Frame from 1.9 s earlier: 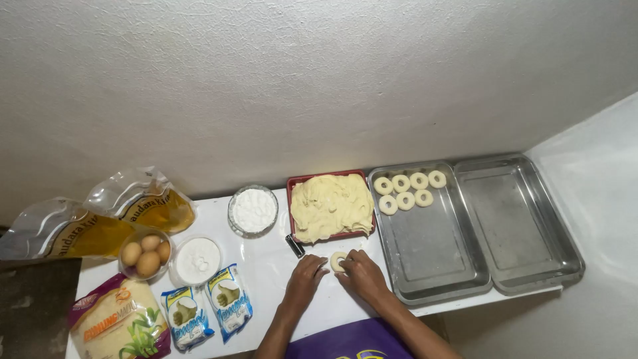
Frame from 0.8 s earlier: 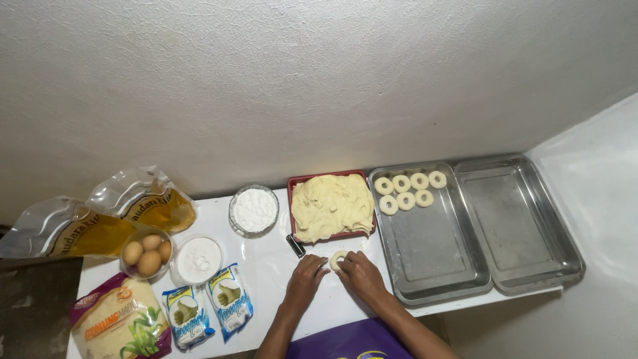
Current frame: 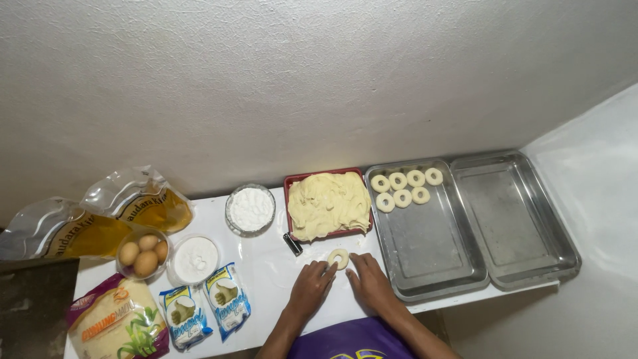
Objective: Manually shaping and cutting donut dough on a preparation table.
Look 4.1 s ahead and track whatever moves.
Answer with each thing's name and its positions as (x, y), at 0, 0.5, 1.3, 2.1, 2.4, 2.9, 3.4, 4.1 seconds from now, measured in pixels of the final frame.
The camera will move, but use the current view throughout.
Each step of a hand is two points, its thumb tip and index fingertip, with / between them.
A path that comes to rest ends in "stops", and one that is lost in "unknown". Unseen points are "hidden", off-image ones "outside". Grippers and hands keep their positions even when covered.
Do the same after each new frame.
left hand: (333, 280)/(337, 264) (341, 275)/(338, 263) (337, 272)/(330, 249) (327, 273)/(325, 257) (327, 274)/(327, 260) (325, 273)/(323, 260) (316, 268)/(317, 257) (315, 269)/(317, 258)
right hand: (349, 272)/(353, 254) (348, 277)/(343, 262) (353, 262)/(350, 247) (341, 264)/(338, 249) (335, 260)/(333, 251) (335, 267)/(336, 259) (333, 278)/(335, 265) (330, 278)/(335, 270)

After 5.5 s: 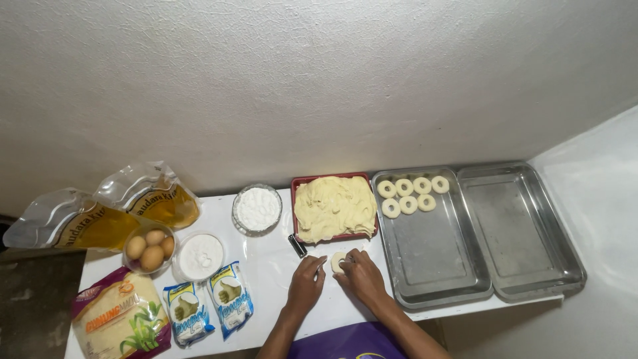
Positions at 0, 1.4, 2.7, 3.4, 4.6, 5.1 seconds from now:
left hand: (322, 269)/(325, 257) (322, 269)/(325, 258) (324, 272)/(329, 259) (330, 290)/(339, 276) (328, 278)/(324, 259) (342, 281)/(334, 255)
right hand: (338, 277)/(341, 267) (336, 277)/(340, 269) (345, 276)/(350, 260) (348, 266)/(350, 247) (362, 262)/(359, 258) (342, 266)/(347, 256)

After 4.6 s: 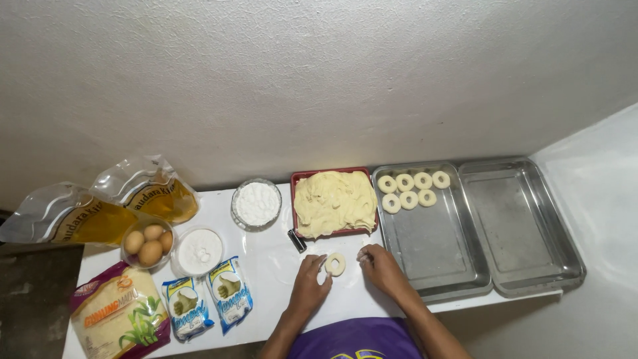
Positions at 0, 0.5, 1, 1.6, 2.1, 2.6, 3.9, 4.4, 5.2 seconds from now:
raw dough ring: (335, 264) (341, 263) (346, 257) (373, 253) (436, 227) (449, 200) stops
left hand: (330, 275)/(326, 256) (344, 278)/(336, 252) (337, 270)/(324, 251) (355, 242)/(372, 236) (356, 231)/(358, 221) (331, 257)/(326, 250) (333, 265)/(327, 258) (341, 263)/(342, 257) (311, 261)/(313, 258)
right hand: (364, 259)/(362, 255) (344, 263)/(349, 254) (344, 260)/(347, 252) (398, 237)/(376, 238) (457, 220)/(429, 218) (465, 201)/(449, 201) (469, 215)/(455, 212) (442, 234)/(435, 230) (319, 205)/(321, 193)

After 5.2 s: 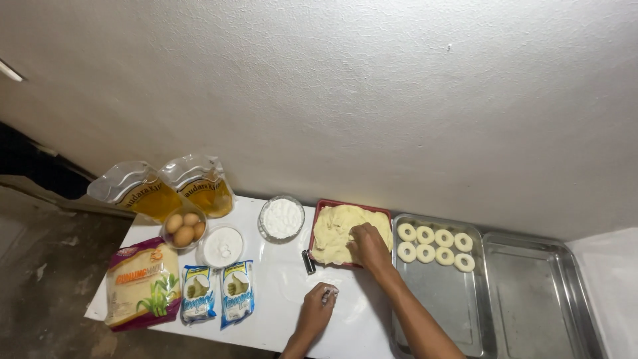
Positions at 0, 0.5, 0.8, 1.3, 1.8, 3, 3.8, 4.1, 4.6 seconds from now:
left hand: (334, 294)/(336, 292) (314, 274)/(318, 260) (327, 268)/(326, 248) (332, 265)/(331, 245) (331, 268)/(330, 240) (324, 265)/(324, 236) (338, 271)/(332, 242) stops
right hand: (350, 241)/(354, 230) (340, 254)/(332, 244) (341, 275)/(331, 247) (342, 265)/(338, 249) (344, 264)/(338, 252) (344, 260)/(341, 251) (346, 266)/(340, 260) (353, 272)/(344, 250) (347, 260)/(340, 248)

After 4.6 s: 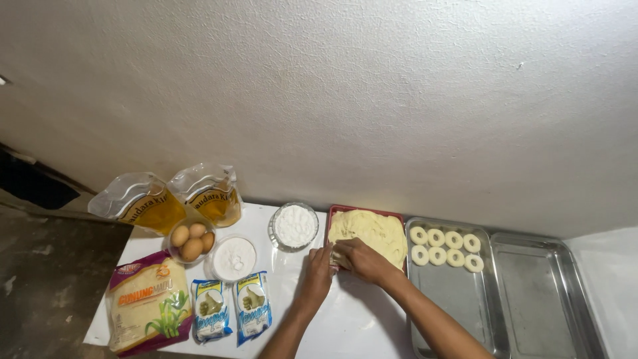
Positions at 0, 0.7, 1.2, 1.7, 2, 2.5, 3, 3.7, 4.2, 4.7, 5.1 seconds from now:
small lump of dough: hidden hidden hidden hidden hidden (359, 277) (352, 294) (347, 294) (360, 294) (361, 287) (349, 292)
left hand: (332, 270)/(329, 243) (328, 269)/(329, 245) (331, 270)/(329, 244) (329, 272)/(327, 240) (329, 271)/(327, 243) (331, 271)/(339, 250) (328, 275)/(336, 254) (328, 278)/(333, 256) (325, 278)/(333, 256) (357, 291)/(357, 266) (356, 295)/(359, 286)
right hand: (342, 260)/(335, 246) (336, 265)/(338, 251) (345, 270)/(336, 253) (338, 267)/(333, 260) (341, 268)/(339, 258) (351, 273)/(349, 270) (354, 290)/(350, 289) (342, 282)/(341, 292) (351, 288)/(348, 291) (389, 281)/(364, 278) (362, 307)/(357, 288)

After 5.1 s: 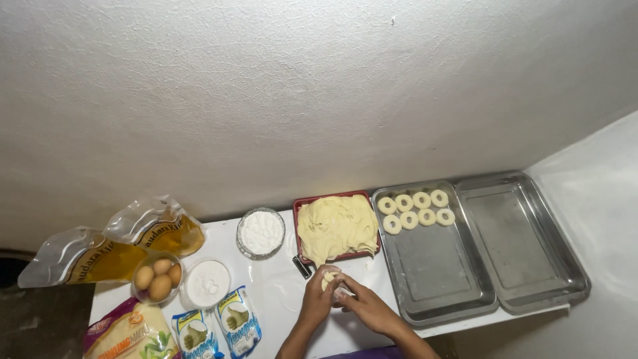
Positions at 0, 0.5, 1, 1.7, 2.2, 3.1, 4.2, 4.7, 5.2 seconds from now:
small lump of dough: (330, 278) (315, 288) (338, 286) (369, 292) (371, 267) (376, 255) (385, 253) (396, 262) (387, 273)
left hand: (337, 279)/(338, 270) (302, 261)/(309, 285) (353, 279)/(355, 268) (313, 293)/(307, 276) (313, 297)/(315, 280) (341, 269)/(353, 243) (365, 250)/(367, 242) (349, 243)/(349, 238) (325, 261)/(326, 245)
right hand: (341, 290)/(336, 272) (361, 273)/(354, 281) (360, 266)/(340, 272) (367, 268)/(367, 291) (357, 260)/(363, 247) (363, 252)/(367, 245) (373, 250)/(373, 247) (400, 237)/(394, 245) (392, 242)/(396, 270)

